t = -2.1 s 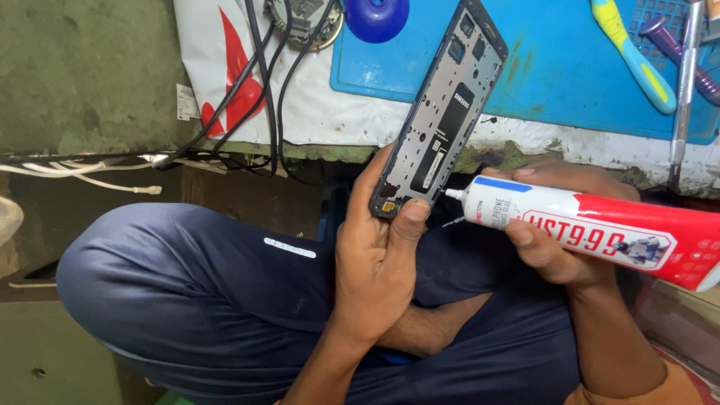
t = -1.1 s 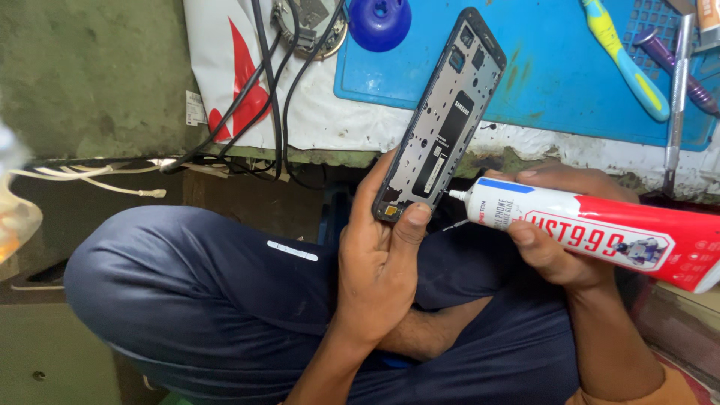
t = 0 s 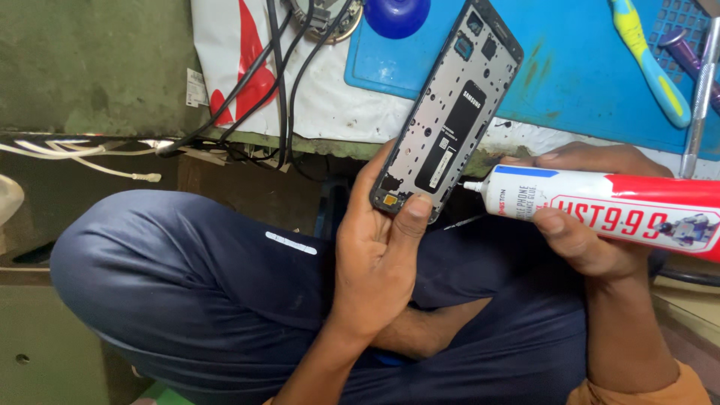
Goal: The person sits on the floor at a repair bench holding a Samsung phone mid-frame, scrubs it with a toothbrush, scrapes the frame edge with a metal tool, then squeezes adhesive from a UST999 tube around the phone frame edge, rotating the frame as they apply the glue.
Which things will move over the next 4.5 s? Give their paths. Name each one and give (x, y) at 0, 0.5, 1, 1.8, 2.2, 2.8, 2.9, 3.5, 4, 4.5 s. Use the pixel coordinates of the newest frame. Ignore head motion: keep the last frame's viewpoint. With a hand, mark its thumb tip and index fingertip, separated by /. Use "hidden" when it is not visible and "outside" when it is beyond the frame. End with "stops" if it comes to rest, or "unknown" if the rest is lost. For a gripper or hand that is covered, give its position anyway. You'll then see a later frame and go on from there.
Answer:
red and white glue tube: (613, 208) (610, 209) (615, 201) (611, 210) (611, 207) (612, 210) (613, 206) (614, 205) (617, 201) (655, 176)
right hand: (541, 204)/(557, 159) (539, 206)/(555, 159) (541, 196)/(559, 152) (534, 202)/(552, 160) (533, 201)/(552, 160) (534, 203)/(553, 163) (535, 202)/(553, 162) (537, 197)/(558, 159) (541, 194)/(563, 159) (583, 171)/(595, 137)

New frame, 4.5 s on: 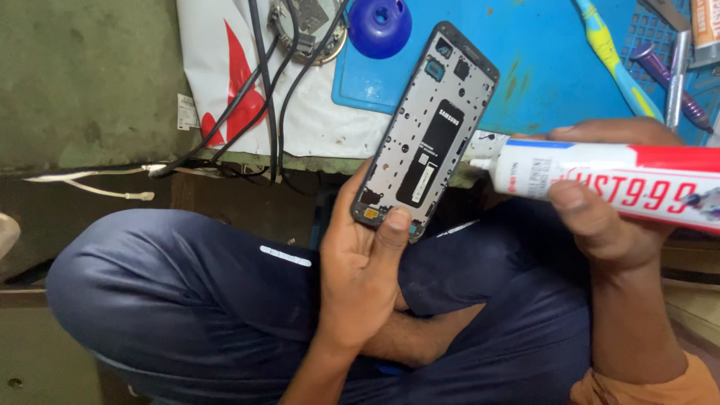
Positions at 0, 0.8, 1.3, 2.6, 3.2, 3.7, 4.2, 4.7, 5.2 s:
red and white glue tube: (630, 183) (605, 190) (599, 189) (600, 187) (603, 184) (607, 179) (608, 176) stops
right hand: (563, 179)/(574, 147) (537, 192)/(555, 148) (532, 192)/(550, 146) (534, 183)/(549, 147) (536, 179)/(554, 142) (536, 176)/(551, 146) (539, 172)/(553, 138) stops

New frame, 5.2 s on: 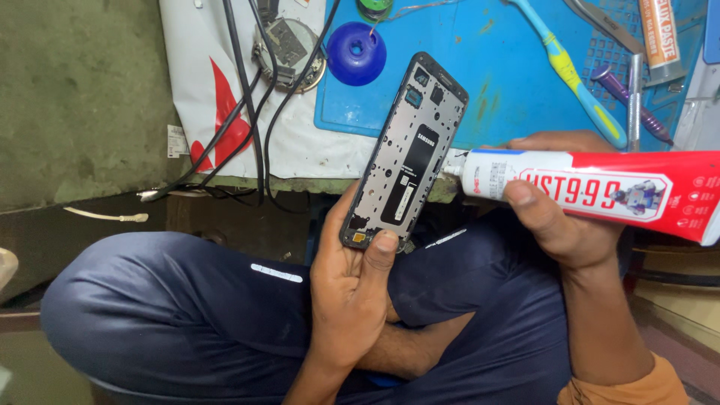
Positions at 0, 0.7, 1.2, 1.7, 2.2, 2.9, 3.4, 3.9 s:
red and white glue tube: (579, 185) (581, 182) (581, 182) (584, 178) (584, 178) (589, 170) (589, 170) (632, 157)
right hand: (518, 184)/(529, 154) (518, 179)/(535, 143) (520, 179)/(531, 148) (521, 179)/(531, 151) (522, 171)/(536, 142) (526, 166)/(540, 141) (527, 160)/(541, 133) (565, 145)/(573, 117)

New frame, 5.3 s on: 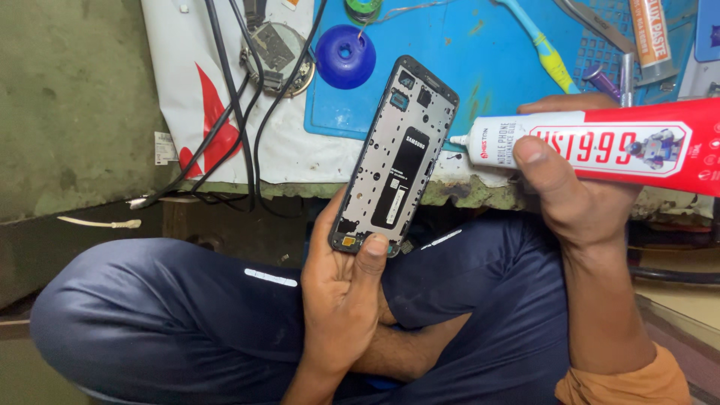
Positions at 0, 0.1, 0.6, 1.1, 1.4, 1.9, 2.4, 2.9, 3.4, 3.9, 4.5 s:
Samsung phone mid-frame: (395, 156) (394, 157) (395, 157) (394, 158) (394, 158) (394, 157) (395, 157) (394, 157) (394, 158) (390, 169) (346, 196)
red and white glue tube: (592, 145) (594, 141) (593, 141) (593, 142) (592, 142) (597, 135) (599, 133) (602, 129) (601, 131) (623, 128) (584, 191)
right hand: (528, 142)/(543, 110) (531, 138)/(545, 109) (530, 135)/(546, 105) (530, 138)/(544, 109) (528, 134)/(543, 112) (541, 124)/(552, 95) (539, 124)/(549, 102) (540, 118)/(550, 99) (539, 119)/(551, 101) (567, 129)/(570, 103) (519, 192)/(533, 161)

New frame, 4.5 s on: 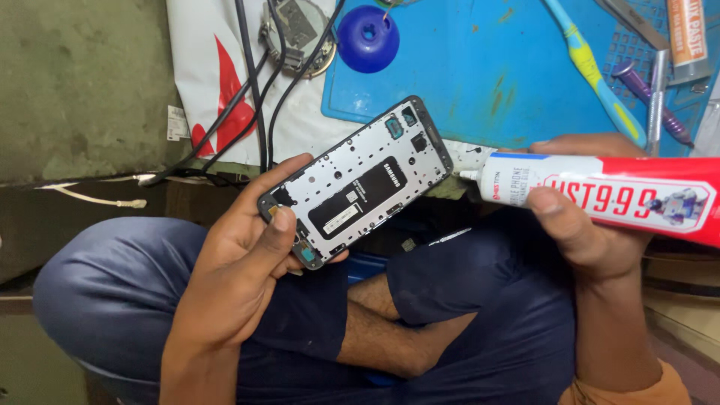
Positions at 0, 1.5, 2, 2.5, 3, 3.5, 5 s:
Samsung phone mid-frame: (358, 185) (358, 188) (357, 189) (365, 199) stops
red and white glue tube: (605, 192) (594, 193) (590, 192) (593, 191) (596, 193) (594, 193) (592, 201)
right hand: (537, 190)/(552, 159) (527, 191)/(542, 159) (523, 189)/(541, 158) (527, 189)/(544, 156) (529, 190)/(543, 161) (526, 188)/(542, 156) (523, 202)/(535, 171)

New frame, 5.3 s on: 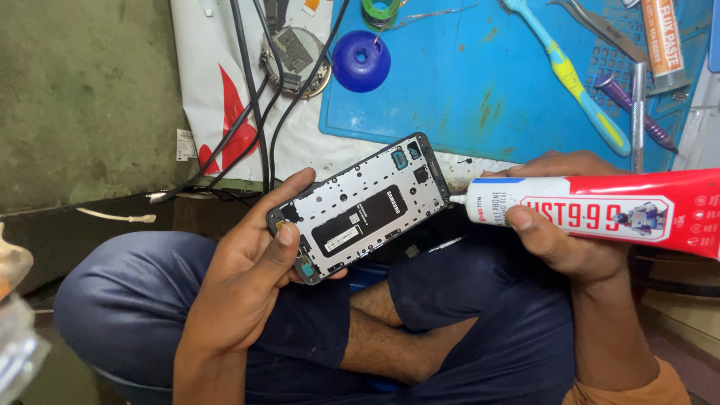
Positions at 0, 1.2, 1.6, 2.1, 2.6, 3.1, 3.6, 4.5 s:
red and white glue tube: (582, 208) (578, 205) (577, 201) (580, 200) (575, 203) (575, 196) (572, 192) (577, 169)
right hand: (515, 210)/(523, 175) (511, 204)/(525, 175) (512, 202)/(526, 175) (513, 200)/(529, 173) (508, 201)/(522, 171) (509, 197)/(528, 164) (509, 197)/(527, 157) (509, 177)/(519, 146)

